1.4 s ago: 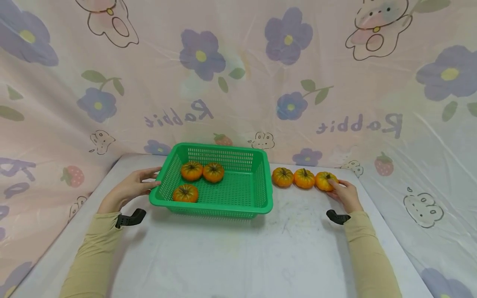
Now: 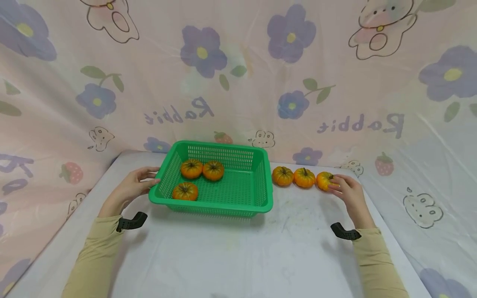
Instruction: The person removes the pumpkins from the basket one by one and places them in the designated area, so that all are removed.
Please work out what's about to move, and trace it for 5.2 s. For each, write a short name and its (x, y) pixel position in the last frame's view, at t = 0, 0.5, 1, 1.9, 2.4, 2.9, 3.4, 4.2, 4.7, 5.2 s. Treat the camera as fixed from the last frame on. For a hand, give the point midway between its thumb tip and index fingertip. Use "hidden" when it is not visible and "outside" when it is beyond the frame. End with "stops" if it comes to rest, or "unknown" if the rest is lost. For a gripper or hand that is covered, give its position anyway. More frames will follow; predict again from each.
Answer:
right hand: (339, 176) (309, 166) (275, 162) (227, 167) (216, 169) (209, 169) (199, 175) (190, 183) (187, 184) (185, 186)

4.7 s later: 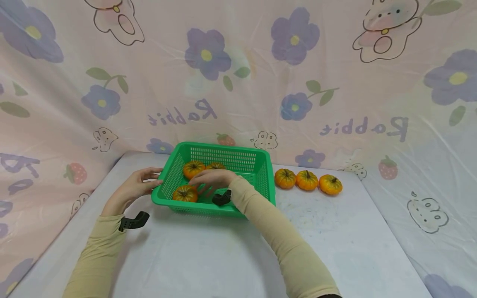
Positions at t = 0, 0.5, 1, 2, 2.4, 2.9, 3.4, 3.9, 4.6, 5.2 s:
small orange pumpkin: (185, 195) (184, 195) (184, 194) (192, 190) (203, 182) (223, 173) (249, 163) (271, 166) (295, 177) (299, 194)
right hand: (190, 186) (187, 188) (188, 189) (193, 184) (206, 176) (229, 167) (257, 158) (280, 162) (305, 173) (309, 190)

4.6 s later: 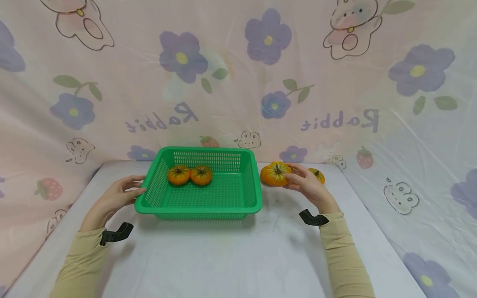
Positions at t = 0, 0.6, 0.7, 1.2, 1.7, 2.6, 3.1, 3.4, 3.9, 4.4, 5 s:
small orange pumpkin: (278, 174) (283, 190) (282, 192) (278, 197) stops
right hand: (287, 169) (293, 185) (292, 188) (288, 193) (286, 193) (289, 196) (295, 189) (301, 179) (289, 166) (272, 159) (245, 159)

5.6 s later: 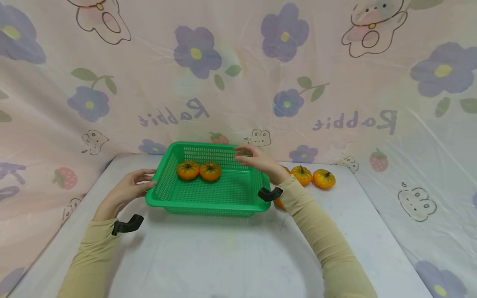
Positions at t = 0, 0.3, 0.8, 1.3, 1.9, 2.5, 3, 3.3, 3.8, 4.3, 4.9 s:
right hand: (236, 153) (228, 155) (219, 161) (213, 166) (210, 171) stops

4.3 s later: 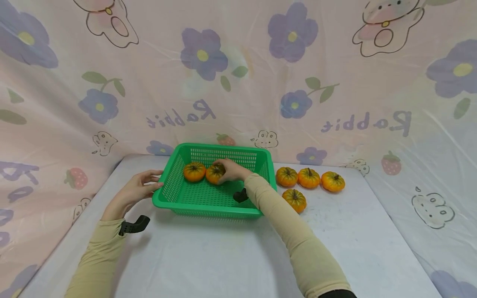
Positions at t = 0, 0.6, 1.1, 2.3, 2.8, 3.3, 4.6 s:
small orange pumpkin: (216, 174) (216, 173) (216, 174) (217, 165) (227, 158) (238, 159) (277, 169)
right hand: (216, 174) (215, 174) (215, 174) (215, 166) (225, 158) (238, 158) (280, 168)

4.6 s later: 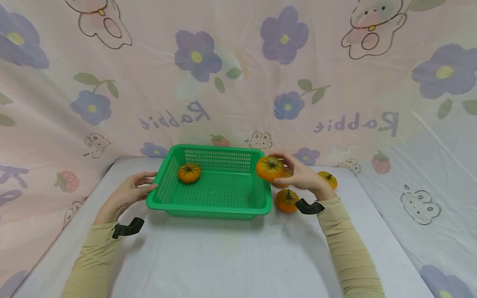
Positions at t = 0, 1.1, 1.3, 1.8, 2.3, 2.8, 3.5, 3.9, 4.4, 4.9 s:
small orange pumpkin: (271, 169) (306, 183) (309, 186) (317, 193) (316, 200) (315, 202) (311, 198) stops
right hand: (274, 168) (310, 185) (313, 187) (321, 194) (321, 201) (319, 202) (316, 199) (316, 198) (317, 198) (323, 194)

